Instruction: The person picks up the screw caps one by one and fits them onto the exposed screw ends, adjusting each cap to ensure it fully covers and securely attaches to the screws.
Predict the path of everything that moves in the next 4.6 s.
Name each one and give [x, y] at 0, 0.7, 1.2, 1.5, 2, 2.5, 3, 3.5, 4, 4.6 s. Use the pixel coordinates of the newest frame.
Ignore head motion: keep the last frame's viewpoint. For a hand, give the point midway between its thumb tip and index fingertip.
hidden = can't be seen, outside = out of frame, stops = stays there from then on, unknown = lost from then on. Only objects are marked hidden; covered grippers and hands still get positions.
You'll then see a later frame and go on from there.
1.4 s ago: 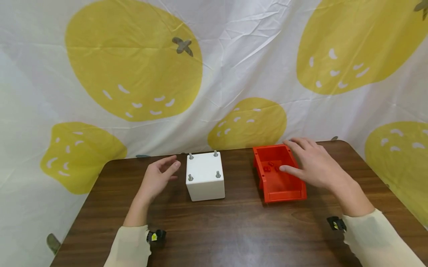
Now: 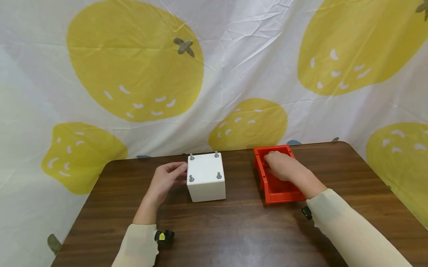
small red screw cap: hidden hidden hidden hidden hidden hidden hidden [268, 161] [269, 153] [265, 148]
right hand: [267, 167] [267, 166] [265, 165] [265, 166] [265, 168] [266, 169] [265, 168] [267, 163] [268, 155] [264, 150]

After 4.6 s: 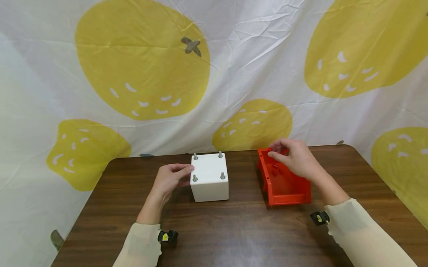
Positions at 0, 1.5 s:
small red screw cap: [270, 150] [250, 155]
right hand: [268, 152] [250, 157]

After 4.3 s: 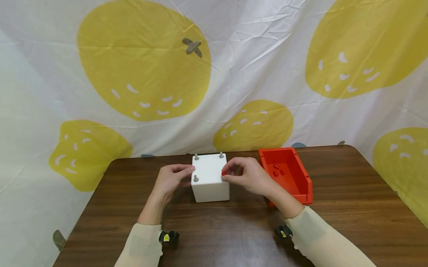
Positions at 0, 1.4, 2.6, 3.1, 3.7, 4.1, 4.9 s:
right hand: [225, 174] [226, 175] [252, 159] [264, 156] [270, 160] [271, 163] [274, 171]

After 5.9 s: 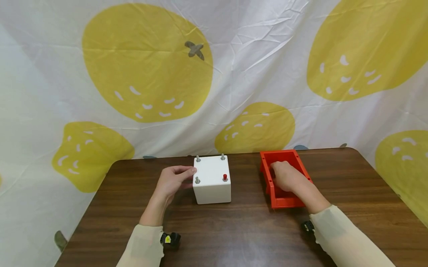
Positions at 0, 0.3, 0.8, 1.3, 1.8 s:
right hand: [271, 175] [271, 174] [271, 169] [270, 162] [264, 158]

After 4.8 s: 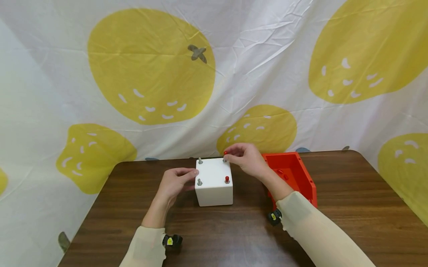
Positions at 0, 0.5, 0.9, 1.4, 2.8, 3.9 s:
right hand: [226, 155] [226, 156] [225, 158] [225, 158] [229, 159] [258, 157]

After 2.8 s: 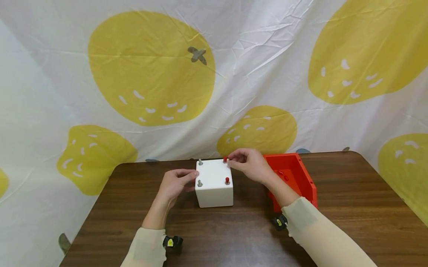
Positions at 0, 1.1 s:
right hand: [229, 160] [258, 158]

